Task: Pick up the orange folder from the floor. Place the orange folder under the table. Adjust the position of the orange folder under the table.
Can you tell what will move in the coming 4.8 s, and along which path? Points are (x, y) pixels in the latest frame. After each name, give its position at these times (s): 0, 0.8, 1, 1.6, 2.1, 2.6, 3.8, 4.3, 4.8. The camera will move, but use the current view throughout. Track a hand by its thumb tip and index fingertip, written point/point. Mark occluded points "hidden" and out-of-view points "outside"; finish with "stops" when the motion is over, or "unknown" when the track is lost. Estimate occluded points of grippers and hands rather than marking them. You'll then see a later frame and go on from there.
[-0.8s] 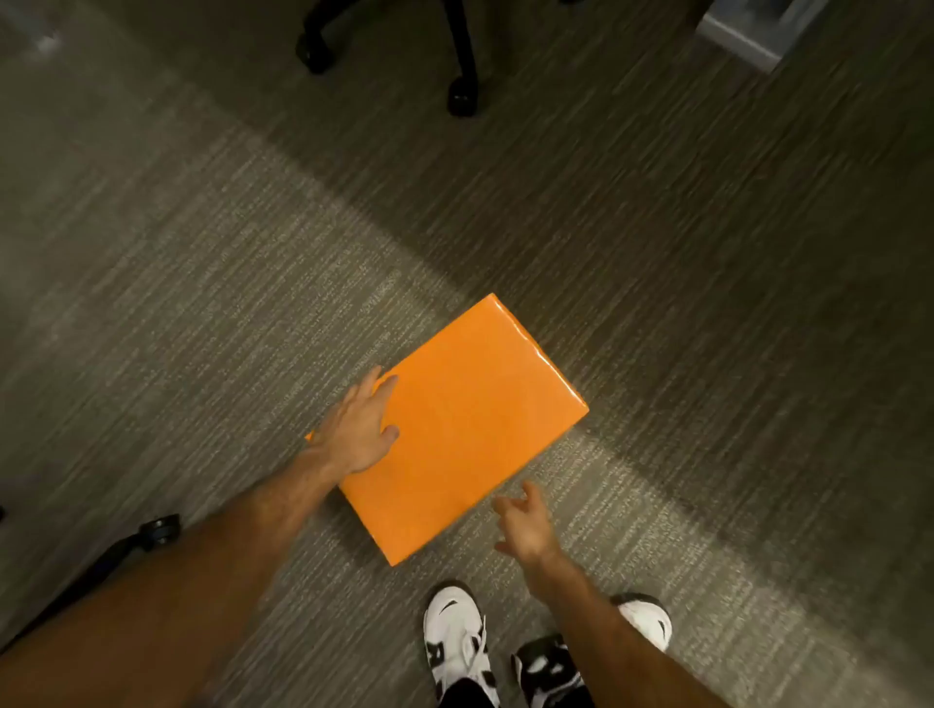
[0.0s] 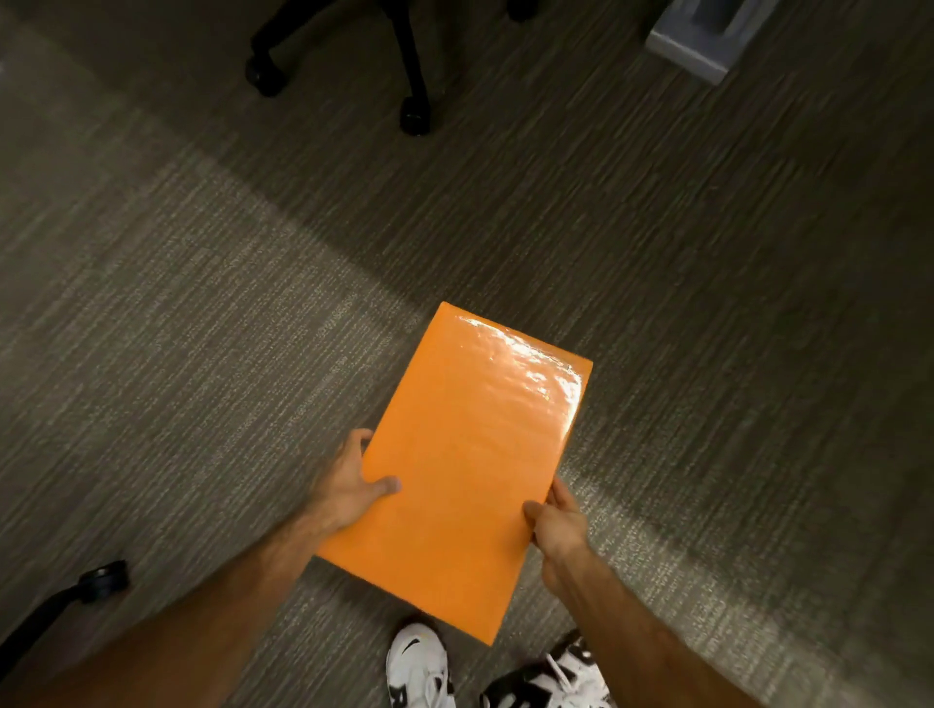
orange box-shaped folder: (464, 464) (823, 156) (815, 134) (781, 164) (779, 162) (787, 152) (821, 91) (827, 82) (832, 86)
left hand: (401, 482)/(376, 439) (736, 167)/(668, 108) (737, 128)/(693, 82) (730, 138)/(708, 100) (726, 163)/(719, 132) (709, 238)/(721, 157) (737, 178)/(765, 90) (770, 151)/(778, 72) (788, 120)/(759, 60)
right hand: (529, 513)/(536, 472) outside (914, 184)/(909, 173) (827, 208)/(825, 202) (836, 178)/(836, 176) (732, 230)/(777, 201) (753, 187)/(828, 126) (828, 125)/(851, 109) (833, 130)/(887, 129)

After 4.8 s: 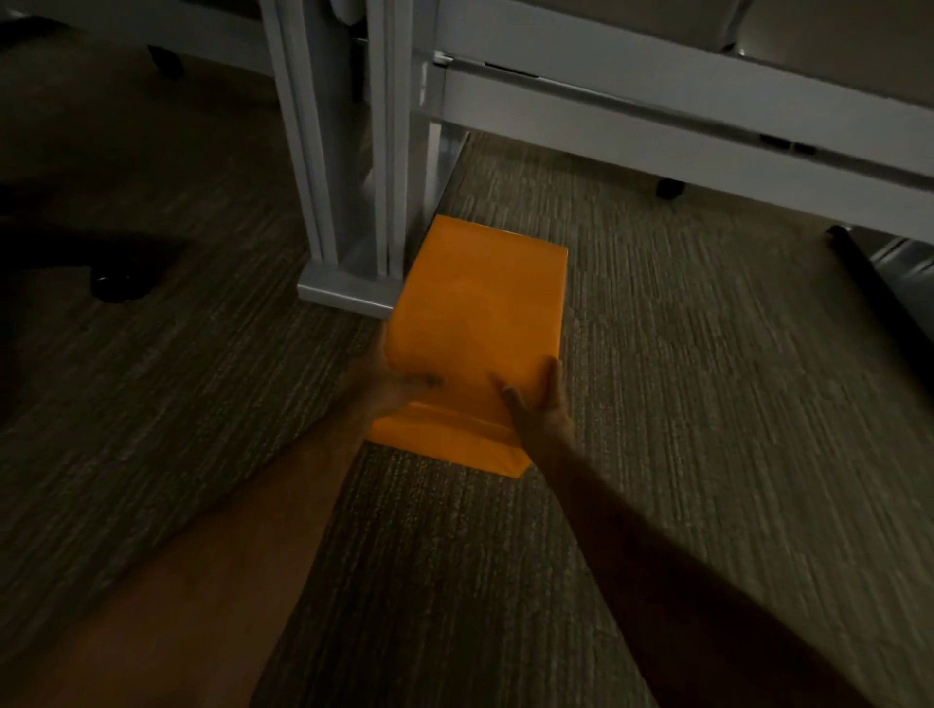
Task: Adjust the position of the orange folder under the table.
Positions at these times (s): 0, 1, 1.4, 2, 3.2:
orange box-shaped folder: (479, 328) (474, 324) (470, 317) (470, 301) (463, 301)
left hand: (449, 377)/(393, 315) (421, 354)/(382, 323) (425, 360)/(412, 305) (431, 386)/(416, 303) (440, 373)/(421, 348)
right hand: (500, 380)/(555, 358) (519, 369)/(559, 356) (499, 368)/(544, 340) (466, 404)/(517, 326) (494, 385)/(494, 387)

